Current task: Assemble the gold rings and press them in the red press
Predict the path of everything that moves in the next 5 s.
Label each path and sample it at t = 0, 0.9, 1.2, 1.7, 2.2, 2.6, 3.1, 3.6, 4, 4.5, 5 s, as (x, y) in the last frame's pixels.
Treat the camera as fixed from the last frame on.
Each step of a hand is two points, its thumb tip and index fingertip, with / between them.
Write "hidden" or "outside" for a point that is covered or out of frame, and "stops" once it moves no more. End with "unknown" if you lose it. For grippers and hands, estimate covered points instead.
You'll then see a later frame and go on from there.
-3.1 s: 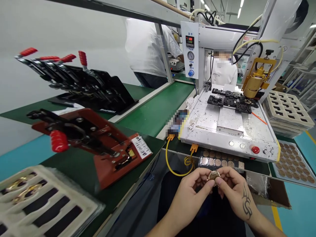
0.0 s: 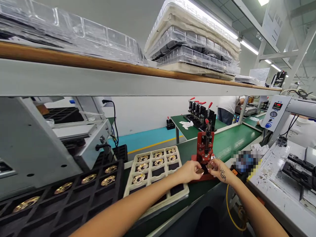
gold ring watch case: (202, 170) (156, 183) (149, 186) (57, 192) (71, 199) (82, 200) (82, 200) (82, 200) (82, 200) hidden hidden
gold ring watch case: (139, 178) (139, 178) (139, 178) (139, 178) (139, 178) (139, 178) (139, 178) (141, 180) (165, 162) (293, 215) outside
red press lever handle: (207, 122) (211, 120) (214, 139) (212, 147) stops
left hand: (200, 176)/(199, 173) (168, 190)/(170, 177) (163, 193)/(167, 178) (88, 188)/(87, 187) (95, 197)/(92, 192) outside/(70, 227) (143, 175)/(140, 176) (142, 180)/(139, 181) (167, 166)/(161, 167) (282, 212)/(284, 216) outside
right hand: (210, 170)/(209, 167) (214, 113)/(206, 116) (218, 138)/(210, 139) (217, 168)/(215, 153) (223, 187)/(220, 174) (224, 192)/(220, 183) (233, 201)/(228, 195) unknown

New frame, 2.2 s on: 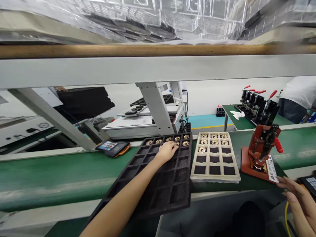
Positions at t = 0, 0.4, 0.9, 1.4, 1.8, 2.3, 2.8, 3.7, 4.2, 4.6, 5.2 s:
gold ring watch case: (202, 149) (202, 149) (202, 149) (204, 148) (224, 141) outside hidden hidden hidden hidden hidden
left hand: (180, 147)/(179, 144) (172, 164)/(172, 157) (204, 145)/(202, 145) (204, 148)/(201, 148) (223, 145)/(219, 145) outside unknown
right hand: (286, 193)/(282, 177) (285, 198)/(279, 186) (301, 217)/(290, 205) unknown

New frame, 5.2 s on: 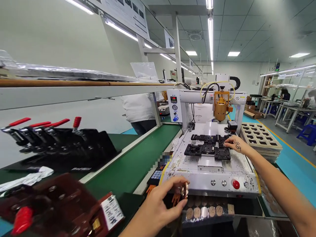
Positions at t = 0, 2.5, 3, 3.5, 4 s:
gold ring watch case: (225, 144) hidden (217, 140) stops
gold ring watch case: (183, 191) hidden (196, 231) (194, 236) (192, 235)
round bronze disc: hidden hidden (217, 221) (217, 233) outside

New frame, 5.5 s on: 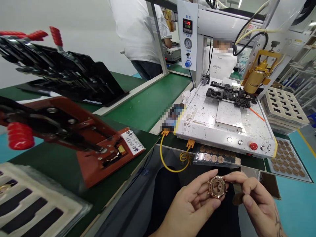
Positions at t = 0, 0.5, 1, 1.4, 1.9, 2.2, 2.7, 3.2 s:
gold ring watch case: (217, 187) (217, 186) (217, 186) (214, 178) (214, 178) (215, 178) (216, 178) (213, 176)
round bronze disc: (238, 198) (236, 198) (236, 198) (229, 178) (215, 179) (216, 179) (216, 179) (213, 176)
left hand: (222, 202)/(219, 172) (222, 201)/(219, 172) (223, 201)/(219, 173) (218, 186)/(216, 167) (212, 177)/(217, 167) (212, 177)/(218, 167) (213, 178)/(219, 167) (210, 183)/(214, 167)
right hand: (244, 196)/(245, 202) (244, 194)/(244, 201) (243, 196)/(243, 202) (234, 176)/(234, 184) (220, 176)/(222, 184) (219, 175)/(222, 183) (219, 175)/(222, 182) (216, 178)/(216, 174)

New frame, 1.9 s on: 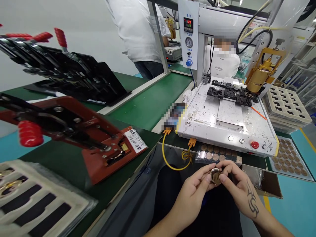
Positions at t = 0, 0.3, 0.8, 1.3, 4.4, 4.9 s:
gold ring watch case: (116, 156) (116, 156) (116, 156) (116, 156) outside outside
gold ring watch case: (216, 176) (216, 176) (218, 176) (214, 174) (109, 160) (109, 160)
round bronze disc: (217, 177) (217, 177) (218, 177) (214, 174) (30, 191) hidden
red press lever handle: (31, 134) (31, 134) (31, 134) (31, 134) outside outside
left hand: (214, 175)/(218, 165) (213, 175)/(219, 165) (215, 176)/(220, 165) (212, 180)/(216, 165) outside outside
right hand: (221, 174)/(224, 182) (220, 173)/(223, 181) (220, 173)/(223, 180) (218, 176)/(217, 172) outside/(27, 85) outside

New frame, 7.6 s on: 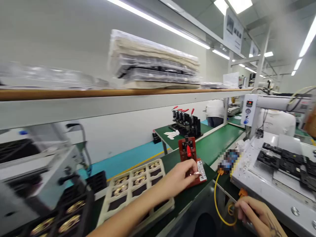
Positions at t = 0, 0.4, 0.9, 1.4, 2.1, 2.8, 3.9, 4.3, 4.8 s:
gold ring watch case: hidden outside outside outside (304, 149) (283, 172) outside outside outside
gold ring watch case: (197, 174) (265, 189) outside outside (314, 167) outside outside stops
left hand: (196, 173)/(194, 175) (259, 191)/(259, 196) (306, 162)/(306, 155) outside/(315, 165) (310, 158)/(311, 154) (280, 181)/(285, 174) outside outside outside
right hand: (239, 205)/(236, 215) (253, 198)/(251, 182) outside outside (314, 168)/(313, 166) outside outside/(281, 234) outside/(280, 233) outside

